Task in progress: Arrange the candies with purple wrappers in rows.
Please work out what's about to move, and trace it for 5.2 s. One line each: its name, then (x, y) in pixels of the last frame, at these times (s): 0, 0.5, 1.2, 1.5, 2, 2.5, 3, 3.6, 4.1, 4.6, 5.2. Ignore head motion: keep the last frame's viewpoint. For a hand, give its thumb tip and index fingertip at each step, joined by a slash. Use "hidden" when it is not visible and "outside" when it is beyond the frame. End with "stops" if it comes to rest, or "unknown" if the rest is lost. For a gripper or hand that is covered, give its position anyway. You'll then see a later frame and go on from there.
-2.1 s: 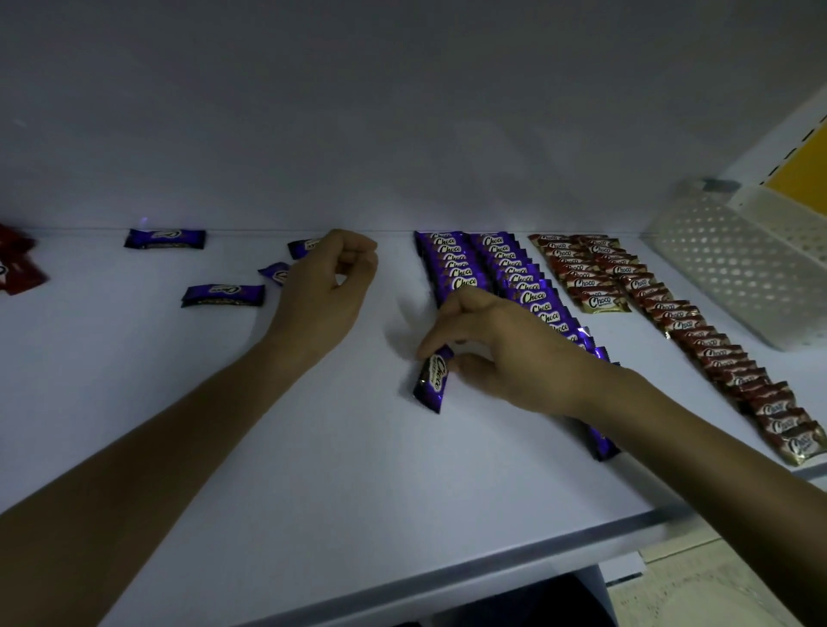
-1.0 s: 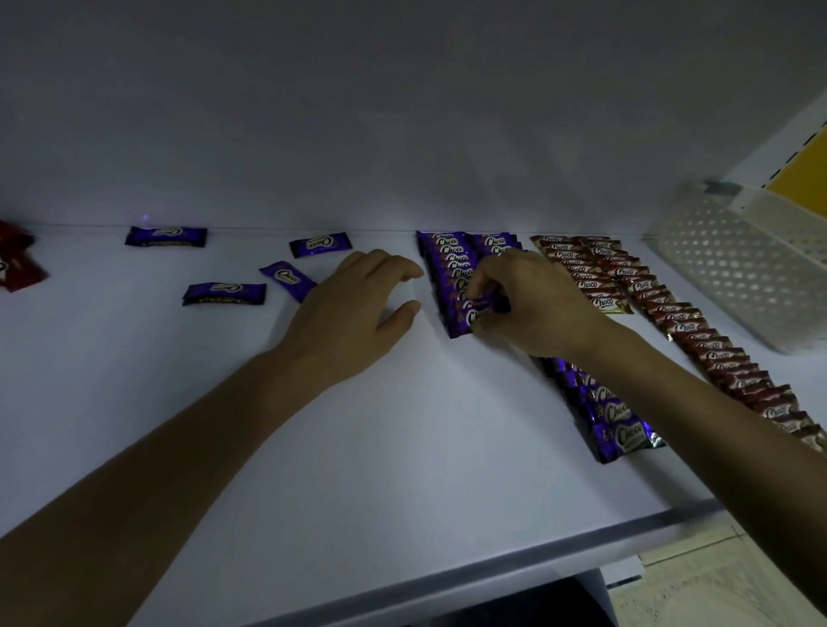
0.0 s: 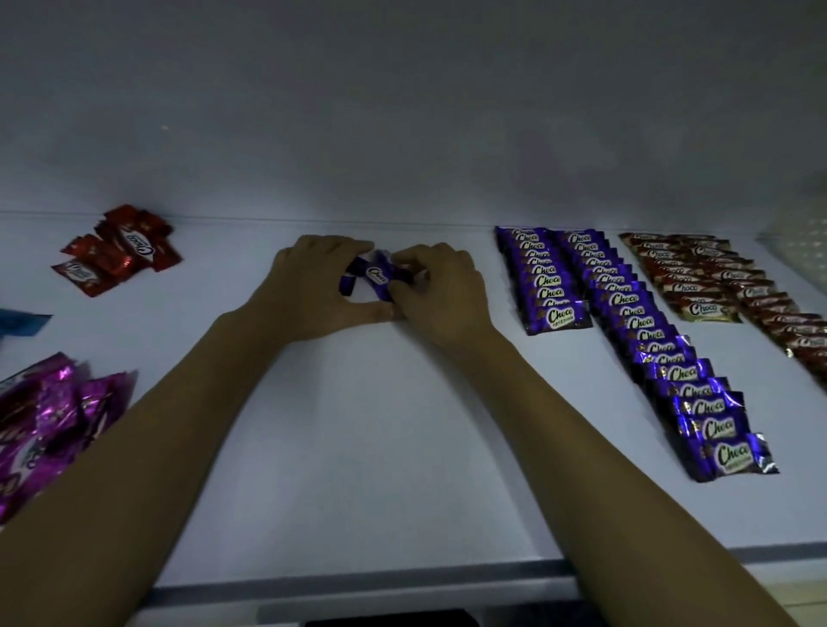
purple Choco candy: (403, 274) (396, 265) (446, 317) (470, 343) (516, 390) (555, 374) (562, 326) (565, 327) (565, 327) hidden hidden
purple Choco candy: (376, 275) (393, 276) (411, 229) (364, 228) (411, 275) (436, 306) (468, 317) (541, 365) (570, 353) (577, 335) (577, 335)
purple Choco candy: (350, 281) (348, 290) (321, 304) (349, 317) hidden hidden hidden hidden (374, 334) (390, 331) (486, 355)
purple Choco candy: hidden hidden hidden hidden hidden hidden hidden hidden hidden (401, 300) (395, 280)
left hand: (398, 311)/(372, 242) (388, 309)/(374, 271) (344, 207)/(359, 231) (380, 214)/(398, 253) (434, 262)/(453, 277) (467, 308)/(470, 304) (512, 333)/(469, 336) (489, 296)/(456, 321) (404, 228)/(389, 263) (410, 268)/(448, 260) (403, 280)/(431, 266)
right hand: (392, 278)/(391, 255) (368, 272)/(401, 262) (403, 253)/(412, 234) (375, 256)/(375, 228) (553, 397)/(518, 374) (556, 375)/(543, 356) (544, 304)/(533, 290) (560, 349)/(562, 333) (573, 355)/(567, 333) (400, 349)/(433, 352) (521, 363)/(504, 355)

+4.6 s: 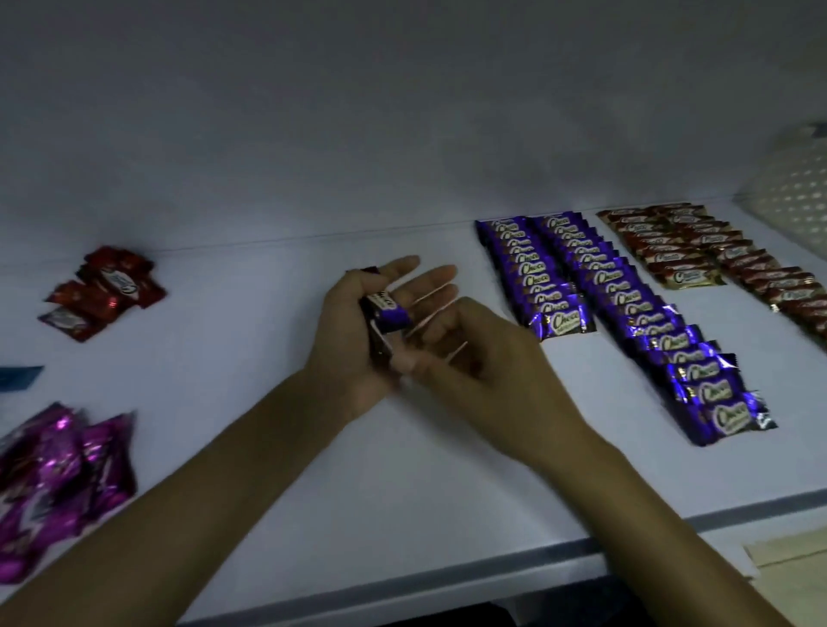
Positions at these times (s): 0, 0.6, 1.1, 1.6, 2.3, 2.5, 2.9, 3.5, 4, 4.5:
purple Choco candy: (380, 339) (476, 349) (497, 389) (539, 377) (559, 356) (564, 351) (575, 339) stops
purple Choco candy: (385, 308) (373, 283) (402, 302) (430, 307) (477, 330) (511, 338) (577, 391) (580, 361) (584, 360) (577, 351)
left hand: (393, 274)/(429, 261) (388, 286)/(413, 269) (402, 264)/(446, 278) (430, 295)/(452, 279) (460, 297)/(444, 314) (467, 308)/(464, 321) (455, 306)/(467, 316) (436, 323)/(426, 316) (454, 358)/(440, 337) (476, 353)/(455, 336)
right hand: (391, 355)/(425, 354) (512, 353)/(495, 347) (516, 385)/(510, 369) (537, 374)/(529, 359) (474, 351)/(480, 310) (516, 347)/(515, 331) (600, 381)/(582, 372) (607, 348)/(597, 331) (602, 335)/(583, 327) (592, 341)/(585, 322)

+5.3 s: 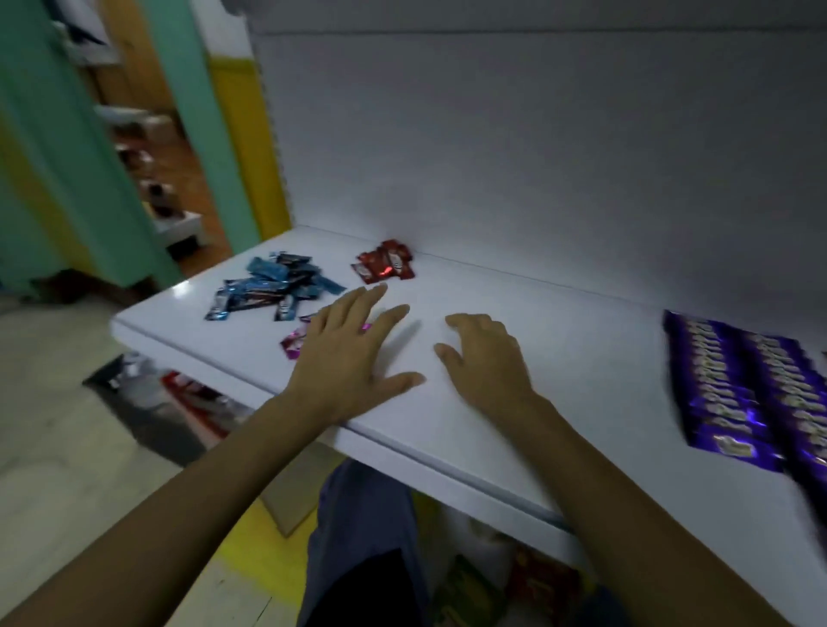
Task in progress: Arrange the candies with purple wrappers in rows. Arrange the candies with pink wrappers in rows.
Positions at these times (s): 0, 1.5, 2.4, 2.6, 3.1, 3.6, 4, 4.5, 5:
bunch of pink Choco candies: (300, 340) (428, 288) (519, 302) (524, 307) (529, 313) (531, 311) (541, 313) (533, 311) (534, 310)
pink Choco candy: hidden hidden (543, 273) (540, 291) (574, 275) (549, 236) stops
pink Choco candy: hidden hidden hidden hidden hidden hidden (549, 296) (601, 316) (590, 304)
left hand: (421, 373)/(400, 310) (424, 275)/(427, 255) (514, 270)/(518, 253) (522, 276)/(526, 255) (531, 279)/(534, 255) (532, 266)/(536, 251) (537, 281)/(544, 259) (531, 279)/(534, 256) (531, 274)/(535, 256)
right hand: (439, 339)/(449, 312) (447, 325)/(446, 322) (578, 310)/(581, 302) (588, 318)/(591, 300) (573, 306)/(596, 304) (542, 281)/(534, 278) (548, 280)/(542, 279) (612, 307)/(609, 303) (604, 292)/(603, 291)

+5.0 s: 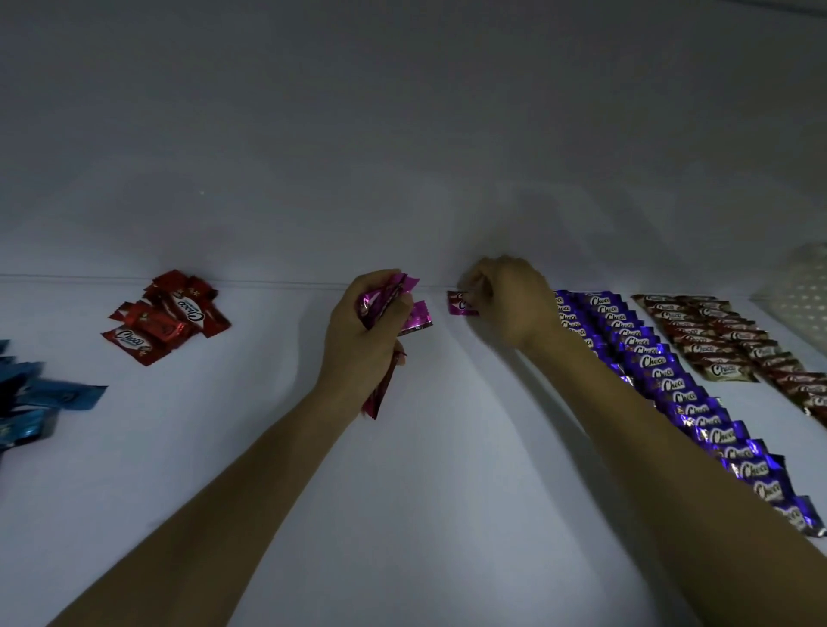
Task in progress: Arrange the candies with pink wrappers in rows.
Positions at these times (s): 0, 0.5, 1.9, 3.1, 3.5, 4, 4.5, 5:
bunch of pink Choco candies: (390, 306) (373, 300) (356, 296) (381, 294) (402, 310) stops
pink Choco candy: (416, 317) (428, 302) hidden (468, 314) stops
pink Choco candy: hidden hidden hidden hidden (418, 304) (444, 290) (502, 277) (471, 333)
left hand: (403, 298)/(402, 272) (389, 291)/(387, 270) (372, 282)/(368, 268) (396, 285)/(407, 274) (403, 281)/(424, 278) (392, 287)/(408, 288) (397, 289)/(410, 302) (397, 289)/(410, 306)
right hand: (475, 290)/(472, 287) (451, 301)/(445, 311) (405, 324)/(422, 345) (473, 295)/(475, 302) (419, 312)/(415, 316) (466, 287)/(454, 291) (503, 291)/(498, 291) (482, 317)/(475, 311)

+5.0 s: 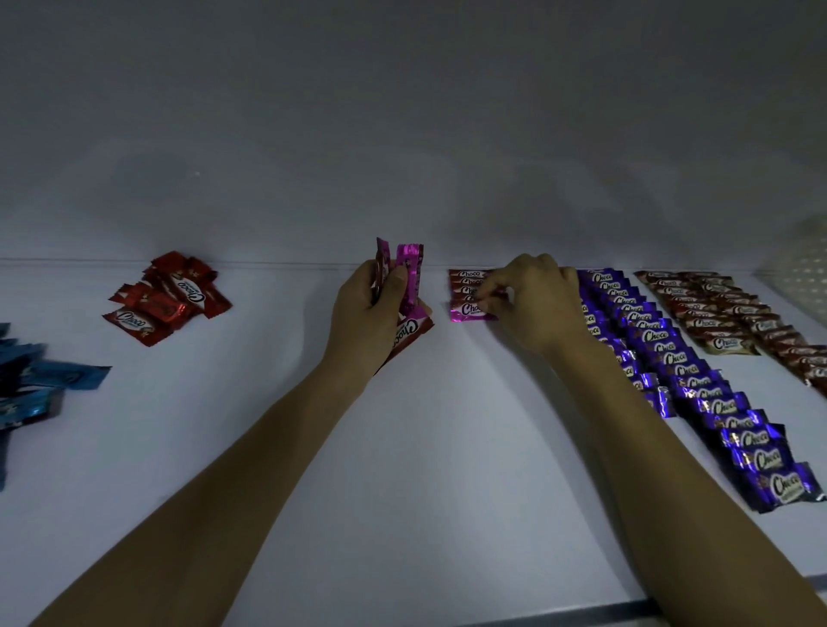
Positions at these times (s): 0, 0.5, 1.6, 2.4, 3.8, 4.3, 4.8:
bunch of pink Choco candies: (403, 282) (373, 268) (397, 274) (399, 273) (383, 271) (387, 276) (398, 274)
pink Choco candy: (407, 332) (429, 299) (470, 318) (483, 319) stops
pink Choco candy: hidden hidden (405, 267) (406, 268) (451, 271) (493, 332) (487, 325)
left hand: (398, 266)/(412, 282) (370, 260)/(383, 272) (390, 265)/(405, 275) (393, 269)/(404, 269) (394, 265)/(419, 278) (397, 270)/(421, 283) (410, 263)/(441, 287)
right hand: (484, 294)/(477, 289) (436, 301)/(440, 295) (469, 310)/(468, 304) (498, 297)/(487, 289) (471, 261)/(464, 268) (500, 321)/(495, 321) (499, 305)/(493, 303)

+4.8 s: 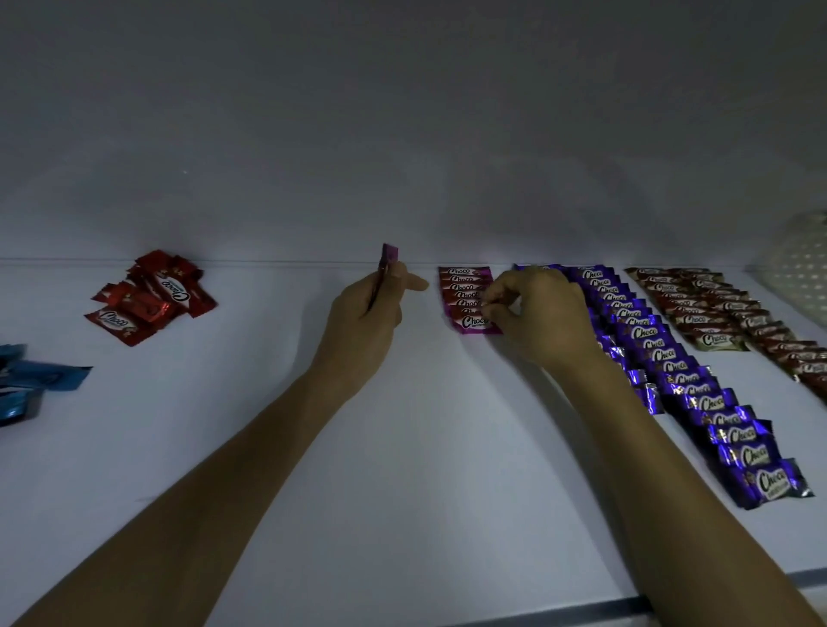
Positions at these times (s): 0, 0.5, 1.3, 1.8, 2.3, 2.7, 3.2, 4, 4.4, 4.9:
bunch of pink Choco candies: (384, 271) (411, 305) hidden hidden hidden hidden hidden hidden hidden hidden
pink Choco candy: hidden (446, 300) (485, 331) (480, 337) stops
pink Choco candy: hidden hidden hidden (390, 326) (402, 315) (442, 294) (485, 248) (486, 343) stops
left hand: (395, 260)/(427, 284) (437, 298)/(433, 323) (416, 277)/(427, 294) (377, 254)/(410, 238) (352, 234)/(417, 221) (370, 265)/(380, 255) (382, 271)/(393, 262) (393, 283)/(398, 273) (395, 284)/(398, 272) (409, 297)/(407, 274)
right hand: (487, 303)/(482, 300) (467, 283)/(465, 276) (496, 323)/(488, 315) (469, 293)/(470, 306) (395, 329)/(395, 333) (453, 294)/(442, 288) (486, 269)/(497, 263) (485, 335)/(471, 323) (480, 340)/(475, 316) (490, 314)/(481, 305)

